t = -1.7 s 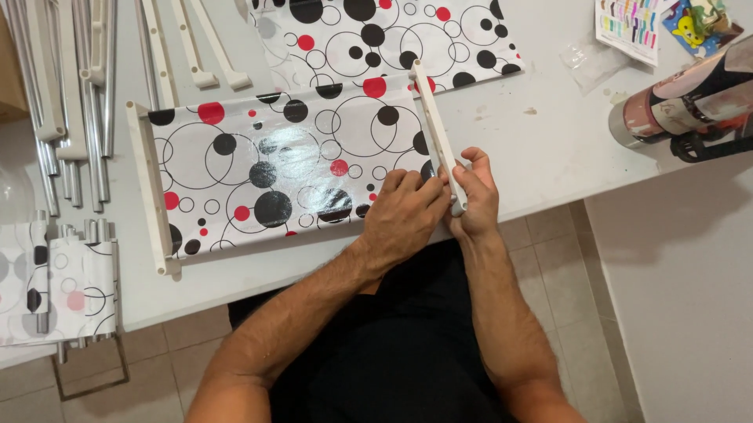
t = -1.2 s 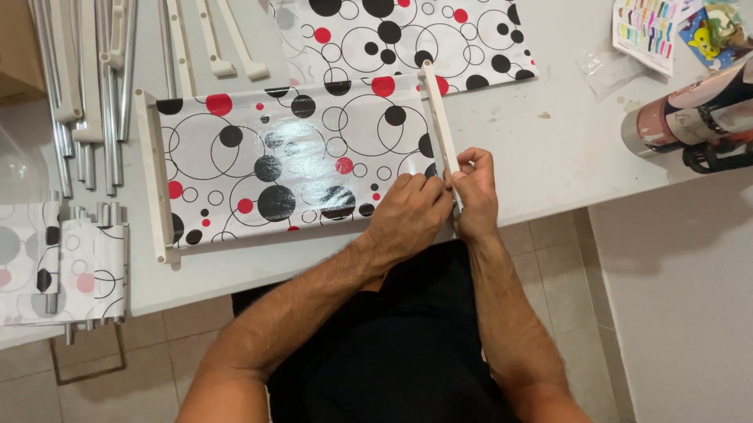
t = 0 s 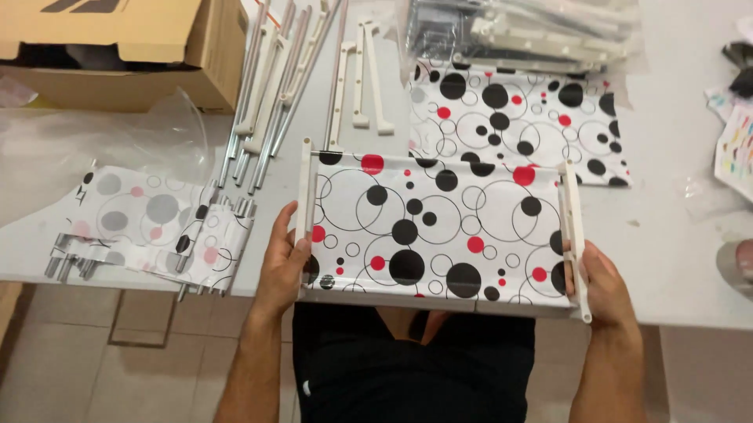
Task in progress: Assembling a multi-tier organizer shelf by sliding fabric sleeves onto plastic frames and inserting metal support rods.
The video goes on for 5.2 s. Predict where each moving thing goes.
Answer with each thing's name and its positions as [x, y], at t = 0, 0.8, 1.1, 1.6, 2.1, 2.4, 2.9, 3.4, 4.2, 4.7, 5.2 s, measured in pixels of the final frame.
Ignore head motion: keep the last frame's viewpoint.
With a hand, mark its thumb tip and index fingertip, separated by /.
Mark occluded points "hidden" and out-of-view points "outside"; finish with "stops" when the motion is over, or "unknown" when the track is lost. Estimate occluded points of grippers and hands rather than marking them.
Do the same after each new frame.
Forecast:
assembled patterned shelf panel: [438, 230] [438, 225] [442, 202] [438, 243] [472, 277] [471, 280] [440, 258] [442, 256] [700, 68] [703, 56] [685, 62]
left hand: [307, 237]/[296, 203] [310, 243]/[293, 204] [294, 215]/[283, 184] [247, 215]/[270, 163] [237, 228]/[292, 244] [250, 231]/[304, 246] [233, 238]/[321, 236] [275, 243]/[336, 237] [407, 274]/[407, 256] [407, 280]/[406, 261] [410, 281]/[408, 263]
right hand: [587, 244]/[558, 249] [590, 241]/[567, 238] [592, 234]/[588, 229] [675, 221]/[630, 195] [680, 249]/[646, 244] [690, 247]/[657, 255] [686, 270]/[618, 225] [618, 252]/[563, 242] [665, 172]/[678, 168] [694, 116]/[694, 117] [574, 190]/[567, 168]

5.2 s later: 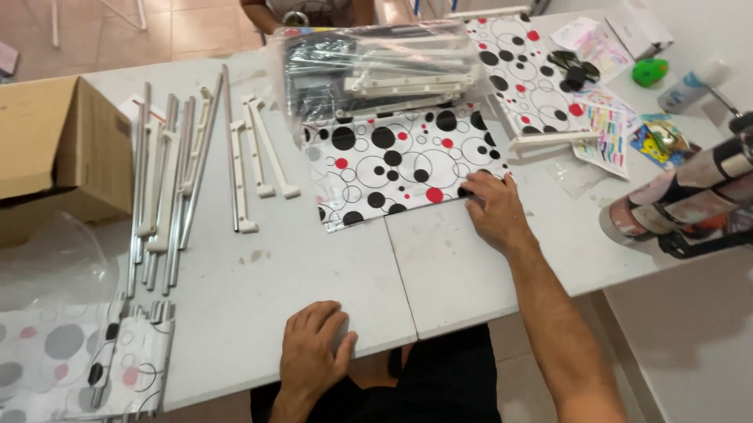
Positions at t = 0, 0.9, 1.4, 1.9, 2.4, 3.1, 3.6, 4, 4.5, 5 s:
patterned fabric sleeve: [409, 165] [409, 165] [406, 160] [408, 160] [451, 202] [360, 267] [376, 258] stops
left hand: [352, 335]/[345, 317] [352, 332]/[345, 321] [353, 334]/[345, 325] [353, 335]/[344, 325] [346, 338]/[340, 332] [318, 333]/[298, 314] [344, 323]/[335, 305] [341, 323]/[331, 304] [345, 324]/[335, 307] [347, 329]/[336, 312]
right hand: [472, 203]/[461, 186] [459, 186]/[455, 176] [445, 200]/[443, 197] [442, 200]/[443, 199] [478, 147]/[495, 131] [399, 198]/[395, 179] [469, 256]/[477, 235] [466, 260]/[473, 239] stops

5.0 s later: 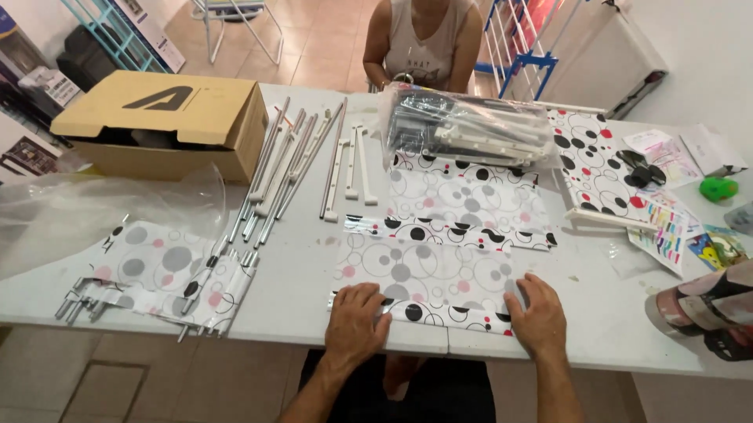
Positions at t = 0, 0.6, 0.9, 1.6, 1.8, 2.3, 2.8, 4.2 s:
left hand: [389, 316]/[383, 300] [388, 310]/[383, 283] [420, 295]/[381, 240] [412, 312]/[412, 306] [411, 313]/[410, 310] [409, 300]/[408, 289] [407, 305]/[393, 266] [410, 304]/[411, 284]

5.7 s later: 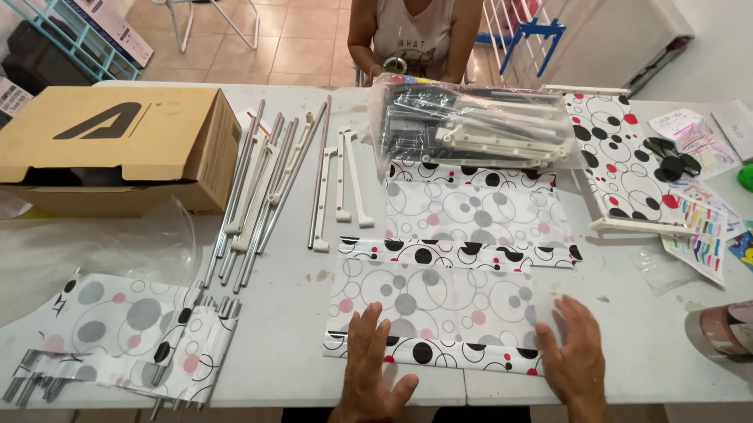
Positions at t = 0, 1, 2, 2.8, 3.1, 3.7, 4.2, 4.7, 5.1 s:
white plastic side bracket: [324, 197] [324, 197] [324, 197] [347, 223] [338, 225] [289, 220] [489, 380] [584, 369] [599, 344]
white plastic side bracket: [341, 175] [341, 175] [341, 175] [347, 180] [341, 184] [262, 178] [527, 362] [579, 301] [566, 326]
left hand: [415, 376]/[389, 324] [384, 401]/[376, 353] [323, 206]/[322, 198] [349, 199]/[335, 183] [338, 204]/[329, 201] [273, 217]/[286, 207] [475, 421]/[472, 369] [410, 396]/[404, 345] [378, 386]/[367, 338]
right hand: [542, 324]/[558, 300] [703, 376]/[655, 317] [533, 356]/[556, 332] [525, 358]/[547, 336] [524, 361]/[543, 339] [567, 352]/[562, 330] [466, 384]/[458, 367] [575, 318]/[572, 313] [591, 299]/[582, 290]

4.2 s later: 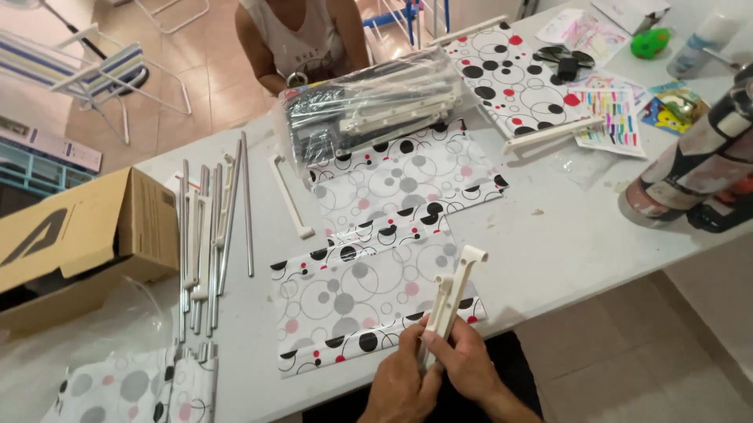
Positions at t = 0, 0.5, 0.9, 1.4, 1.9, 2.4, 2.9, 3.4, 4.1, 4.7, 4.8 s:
patterned fabric sleeve: [371, 294] [371, 294] [371, 294] [371, 294] [371, 294] [371, 294] [371, 294] [371, 294] [352, 296] [328, 315] [332, 311]
white plastic side bracket: [434, 323] [528, 281] [532, 254] [475, 269] [520, 236] [490, 222] [502, 180] stops
white plastic side bracket: [456, 294] [485, 222] [483, 246] stops
metal support rod: [247, 204] [247, 204] [247, 204] [247, 204] [247, 204] [247, 204] [243, 199] [239, 197] [475, 244] [537, 287] [547, 299]
left hand: [438, 363]/[427, 320] [389, 364]/[370, 322] [352, 366]/[330, 329] [379, 351]/[366, 322] [378, 343]/[365, 314] [386, 344]/[372, 312] [258, 258]/[242, 247] [231, 251]/[245, 261] [411, 370]/[404, 325] [415, 284]/[414, 260] [420, 280]/[420, 260]
right hand: [427, 335]/[421, 323] [506, 240]/[509, 236] [512, 217]/[504, 212] [473, 251]/[459, 269] [512, 236]/[500, 228] [474, 249]/[473, 232] [548, 204]/[530, 204] [494, 349]/[455, 332] [462, 277]/[464, 272] [545, 304]/[541, 292] [549, 308]/[547, 298]

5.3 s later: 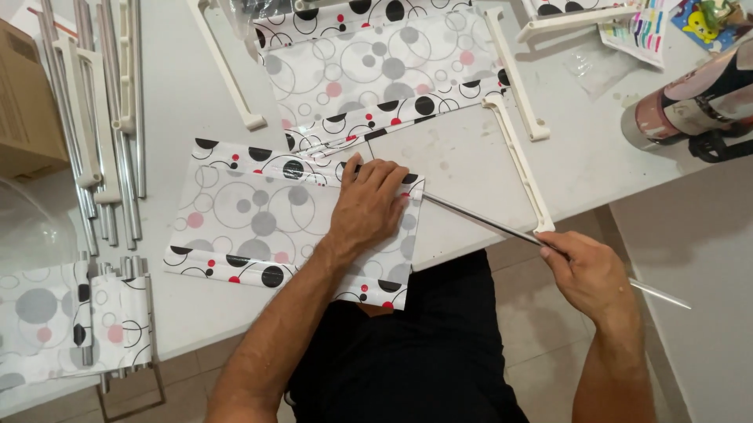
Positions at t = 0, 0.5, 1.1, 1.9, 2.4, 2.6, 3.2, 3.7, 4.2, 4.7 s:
patterned fabric sleeve: [296, 223] [297, 223] [297, 223] [295, 229] [307, 229] [322, 229] [305, 208] [312, 207] [299, 172] [312, 181]
metal support rod: [553, 248] [549, 247] [547, 242] [561, 228] [555, 226] [512, 215] [398, 172] [329, 157] [307, 110] [314, 117]
left hand: [403, 197]/[405, 174] [399, 196]/[407, 178] [401, 198]/[406, 180] [406, 187]/[406, 188] [428, 193]/[419, 199] [451, 210]/[449, 209] [448, 183]/[442, 189] [459, 178]/[462, 175] [388, 117]/[415, 96] [324, 178]/[315, 150]
right hand: [545, 251]/[537, 236] [547, 251]/[539, 236] [546, 248]/[540, 233] [560, 235]/[554, 220] [542, 227]/[535, 216] [504, 223]/[502, 203] [516, 198]/[518, 178] [458, 188]/[450, 143] [523, 182]/[536, 165] [471, 217]/[478, 203]

